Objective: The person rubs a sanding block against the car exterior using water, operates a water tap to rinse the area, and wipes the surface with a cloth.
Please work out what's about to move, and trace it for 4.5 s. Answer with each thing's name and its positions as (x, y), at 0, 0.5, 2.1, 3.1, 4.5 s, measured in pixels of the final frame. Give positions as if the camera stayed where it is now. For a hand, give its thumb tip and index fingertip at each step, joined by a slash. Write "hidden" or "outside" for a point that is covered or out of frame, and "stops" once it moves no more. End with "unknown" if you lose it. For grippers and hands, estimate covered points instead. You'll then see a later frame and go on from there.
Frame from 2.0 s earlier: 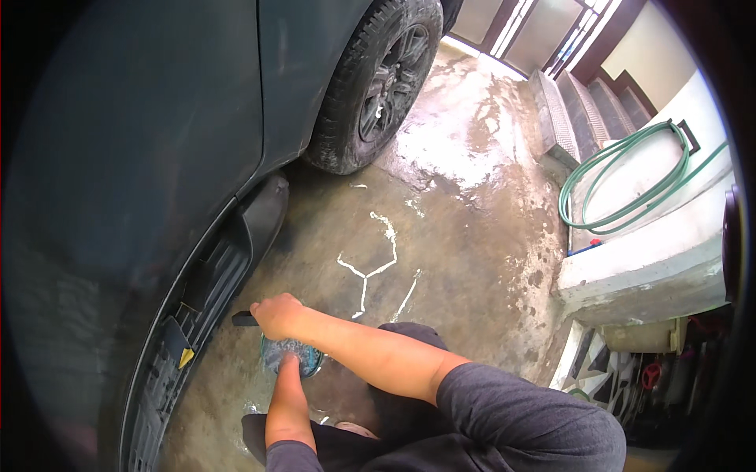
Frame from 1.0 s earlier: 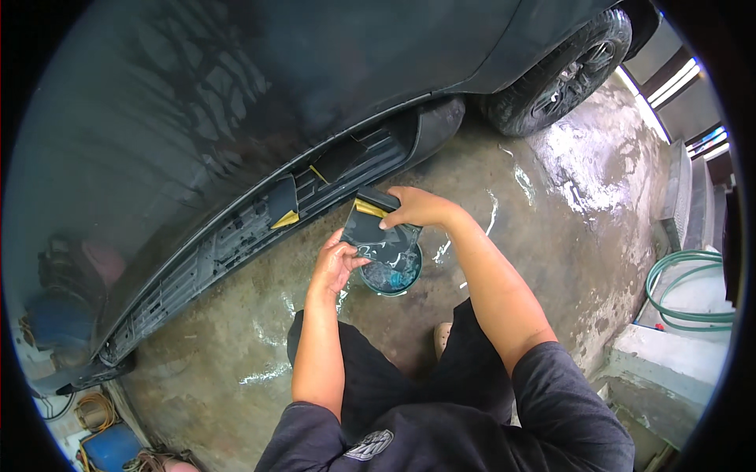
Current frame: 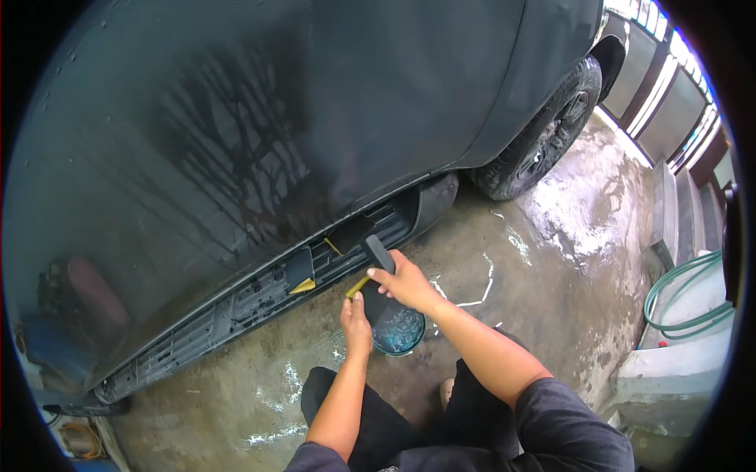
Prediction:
black sanding block: (379, 254) (378, 265) (368, 300) (420, 290) (462, 138)
black and yellow sandpaper sheet: (372, 295) (383, 302) (383, 286) (419, 287) (463, 124)
left hand: (363, 296)/(362, 286) (363, 291)/(371, 283) (355, 292)/(359, 278) (390, 336)/(388, 328) unknown
right hand: (371, 270)/(379, 263) (373, 281)/(389, 257) (385, 279)/(385, 276) (421, 295)/(426, 293) (428, 105)/(429, 123)

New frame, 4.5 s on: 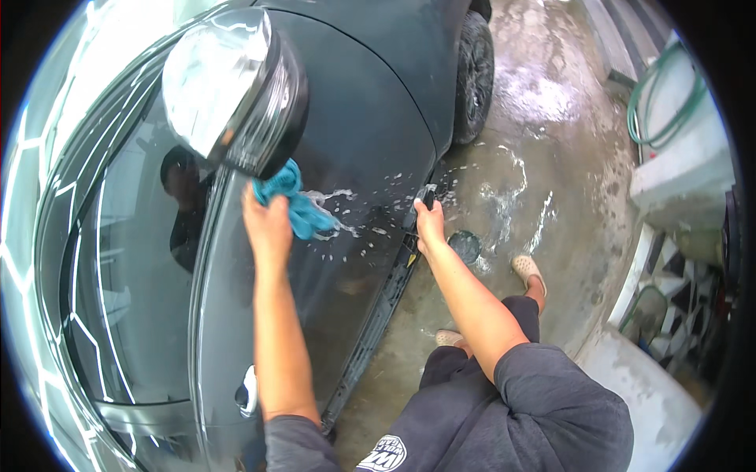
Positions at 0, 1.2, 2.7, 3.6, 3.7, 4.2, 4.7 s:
black sanding block: (429, 199) (338, 278) (331, 258) (332, 250) (381, 201) (382, 205) (381, 188)
black and yellow sandpaper sheet: (426, 195) (333, 271) (327, 251) (329, 243) (381, 194) (380, 198) (380, 181)
blue microfiber cloth: (292, 201) (248, 300) (266, 278) (268, 277) (282, 270) (281, 268) (284, 262)
left hand: (282, 198)/(272, 177) (244, 291)/(244, 279) (257, 243)/(252, 230) (251, 250)/(243, 236) (258, 247)/(250, 232) stops
right hand: (415, 200)/(417, 199) (328, 277)/(340, 262) (322, 263)/(336, 249) (329, 248)/(343, 233) (362, 208)/(376, 197) (368, 210)/(381, 200) (361, 196)/(376, 185)

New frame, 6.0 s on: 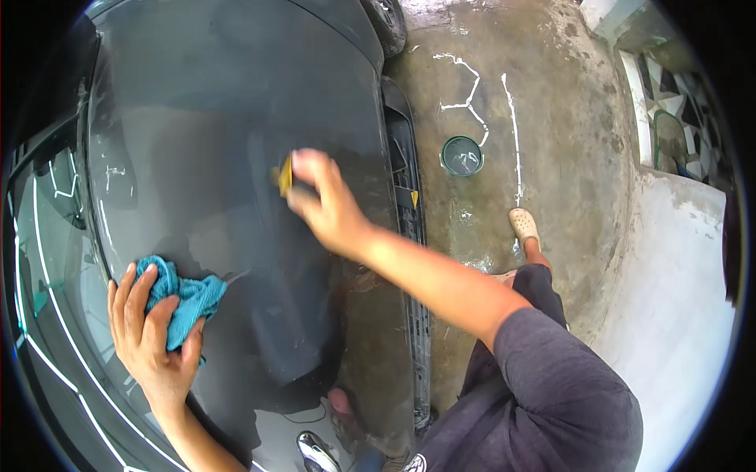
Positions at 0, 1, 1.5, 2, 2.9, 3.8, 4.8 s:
black sanding block: (301, 183) (328, 118) (294, 95) (304, 102) (332, 342) (317, 314) (330, 379)
black and yellow sandpaper sheet: (287, 177) (319, 110) (282, 87) (290, 96) (319, 340) (300, 309) (315, 378)
blue microfiber cloth: (181, 300) (185, 298) (186, 297) (194, 290) (189, 292) (190, 276) (189, 282)
left hand: (184, 316)/(169, 301) (186, 323)/(170, 303) (187, 318)/(171, 298) (199, 317)/(179, 303) (185, 298)/(164, 288) (179, 282)/(157, 266) (178, 288)/(157, 271)
right hand: (292, 196)/(297, 156) (308, 143)/(321, 119) (282, 126)/(293, 94) (287, 128)/(297, 97) (322, 340)/(316, 321) (315, 335)/(307, 318) (323, 370)/(312, 361)

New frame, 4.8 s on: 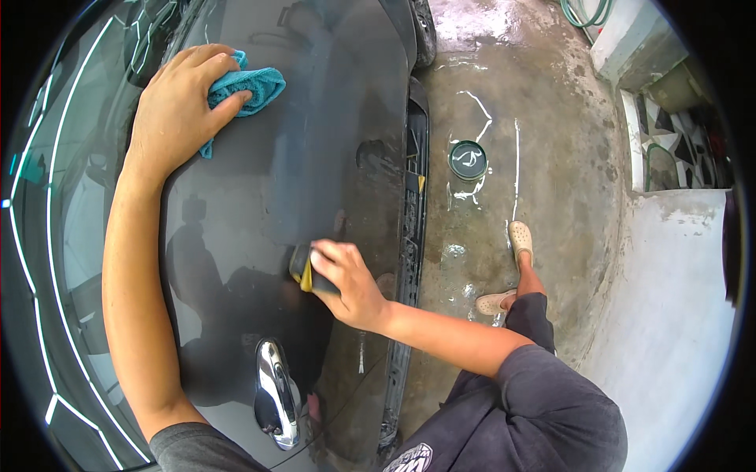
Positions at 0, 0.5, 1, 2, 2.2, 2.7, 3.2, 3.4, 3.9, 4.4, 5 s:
black sanding block: (321, 277) (323, 269) (314, 155) (378, 77) (361, 179) (314, 164) (322, 140) (341, 57) (354, 17) (338, 6) (323, 11)
black and yellow sandpaper sheet: (305, 273) (307, 266) (303, 149) (374, 69) (349, 171) (299, 157) (310, 133) (334, 50) (348, 11) (331, 0) (316, 5)
blue microfiber cloth: (244, 90) (245, 89) (236, 99) (244, 80) (231, 73) (229, 70) (229, 76) (231, 66) (241, 56) (240, 58) (232, 67)
left hand: (233, 89)/(226, 68) (230, 93)/(224, 73) (226, 102)/(222, 79) (216, 94)/(235, 64) (211, 97)/(235, 70) (237, 98)/(222, 81) (230, 101)/(221, 82) (232, 90)/(225, 70) (230, 90)/(227, 71) (232, 92)/(229, 70) (233, 100)/(218, 83)
right hand: (314, 272)/(312, 239) (312, 261)/(312, 223) (309, 170)/(317, 130) (368, 82)/(378, 73) (346, 174)/(355, 147) (304, 175)/(306, 126) (310, 144)/(321, 110) (331, 66)/(344, 50) (337, 33)/(347, 20) (323, 23)/(333, 7) (312, 30)/(322, 10)

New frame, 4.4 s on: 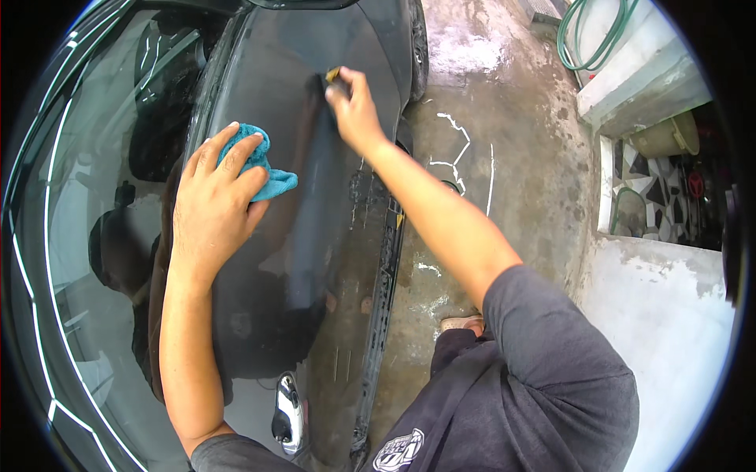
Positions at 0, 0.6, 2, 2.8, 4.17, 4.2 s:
black sanding block: (339, 85) (326, 92) (308, 209) (313, 307) (318, 336) (322, 347)
black and yellow sandpaper sheet: (333, 78) (319, 84) (296, 202) (303, 306) (307, 335) (309, 346)
blue microfiber cloth: (260, 168) (254, 175) (250, 172) (251, 184) stops
right hand: (324, 104)/(334, 84) (314, 112)/(324, 90) (303, 236)/(306, 209) (316, 313)/(308, 297) (310, 317)/(312, 294) (314, 336)/(312, 315)

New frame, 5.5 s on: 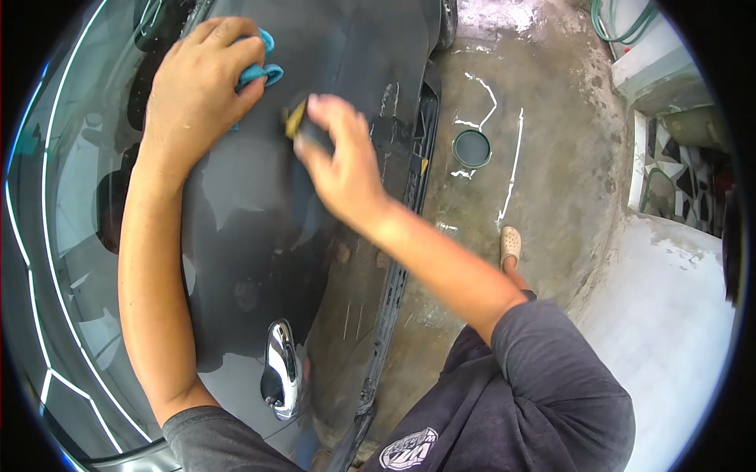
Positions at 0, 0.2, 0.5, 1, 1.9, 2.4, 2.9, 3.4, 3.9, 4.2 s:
black sanding block: (310, 126) (304, 239) (295, 246) (307, 95) outside outside outside outside outside hidden
black and yellow sandpaper sheet: (295, 119) (288, 235) (279, 240) (293, 88) outside outside outside outside outside hidden
blue microfiber cloth: (260, 65) (258, 71) (259, 73) (256, 80) (253, 58) (256, 6) outside outside outside outside
left hand: (251, 76)/(242, 60) (245, 78)/(244, 63) (243, 80)/(258, 47) (246, 90)/(264, 48) (262, 99)/(256, 56) outside outside outside outside outside
right hand: (299, 164)/(307, 124) (302, 235)/(297, 199) (300, 248)/(292, 212) (305, 114)/(313, 75) (325, 6)/outside (331, 2)/outside outside outside outside outside

